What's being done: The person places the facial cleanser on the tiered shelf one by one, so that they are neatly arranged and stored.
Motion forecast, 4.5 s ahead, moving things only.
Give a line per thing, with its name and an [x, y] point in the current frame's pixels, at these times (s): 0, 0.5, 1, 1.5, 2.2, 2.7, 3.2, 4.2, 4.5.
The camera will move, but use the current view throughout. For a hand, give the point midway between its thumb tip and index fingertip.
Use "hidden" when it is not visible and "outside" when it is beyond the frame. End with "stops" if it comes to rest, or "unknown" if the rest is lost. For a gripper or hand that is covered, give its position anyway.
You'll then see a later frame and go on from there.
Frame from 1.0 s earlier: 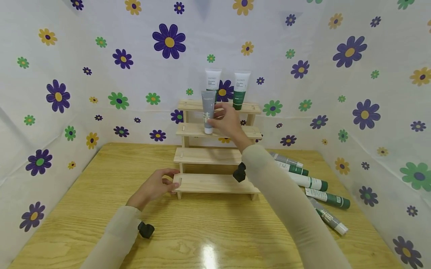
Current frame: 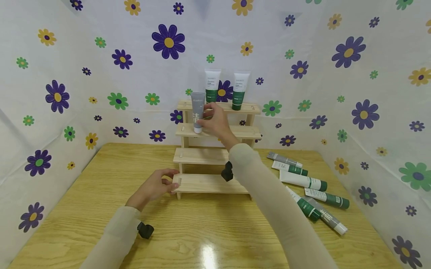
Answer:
right hand: [202, 116] [201, 116] [201, 116] [206, 117] [225, 123] [239, 125] [252, 129] [271, 138] [274, 142]

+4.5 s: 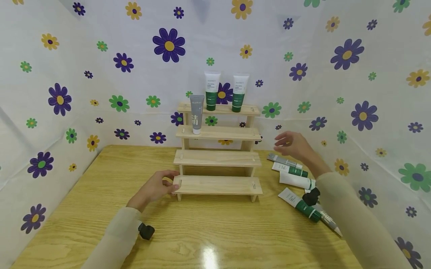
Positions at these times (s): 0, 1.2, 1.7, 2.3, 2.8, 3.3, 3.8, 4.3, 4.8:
right hand: [274, 143] [291, 163] [303, 174] [303, 180] [302, 182] [302, 182] [301, 182] [301, 179] [298, 172]

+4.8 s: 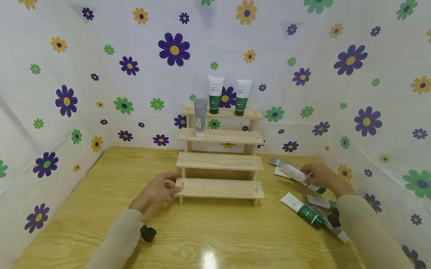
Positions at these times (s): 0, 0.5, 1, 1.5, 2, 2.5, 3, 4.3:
white cleanser tube with green cap: [302, 178] [300, 165] [296, 155] [291, 147] [284, 140] [277, 134] [266, 129] [237, 115]
right hand: [301, 176] [297, 164] [295, 155] [290, 145] [283, 140] [277, 134] [267, 129] [239, 116]

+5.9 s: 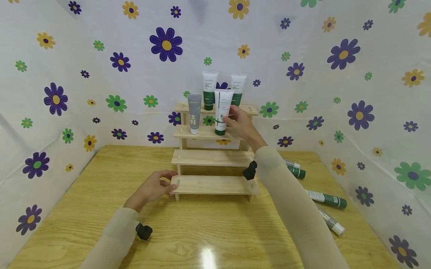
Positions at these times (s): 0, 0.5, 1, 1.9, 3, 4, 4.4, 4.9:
gray cleanser tube with white cap: [291, 164] [291, 164] [291, 164] [291, 164] [291, 164] [291, 164] [277, 159] [276, 158]
right hand: [224, 112] [224, 112] [224, 112] [229, 113] [273, 144] [286, 159] stops

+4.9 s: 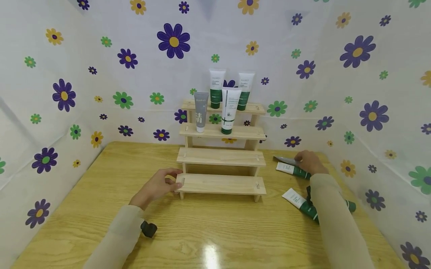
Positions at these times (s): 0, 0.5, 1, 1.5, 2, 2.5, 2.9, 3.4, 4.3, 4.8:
gray cleanser tube with white cap: [288, 161] [288, 162] [290, 163] [291, 162] [292, 147] [291, 134] [289, 123] [283, 116] [275, 114] [269, 114]
right hand: [295, 160] [297, 162] [297, 165] [299, 161] [296, 153] [293, 138] [289, 127] [283, 121] [273, 118] [268, 119]

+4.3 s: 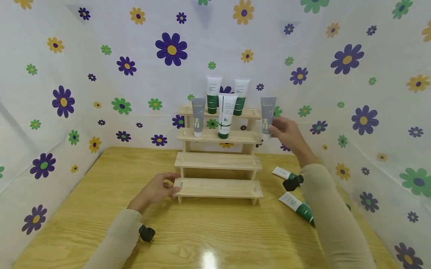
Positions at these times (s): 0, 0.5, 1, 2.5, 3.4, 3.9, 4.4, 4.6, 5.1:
gray cleanser tube with white cap: [267, 117] [262, 117] [259, 117] [253, 120] stops
right hand: [268, 123] [263, 123] [260, 123] [254, 124] stops

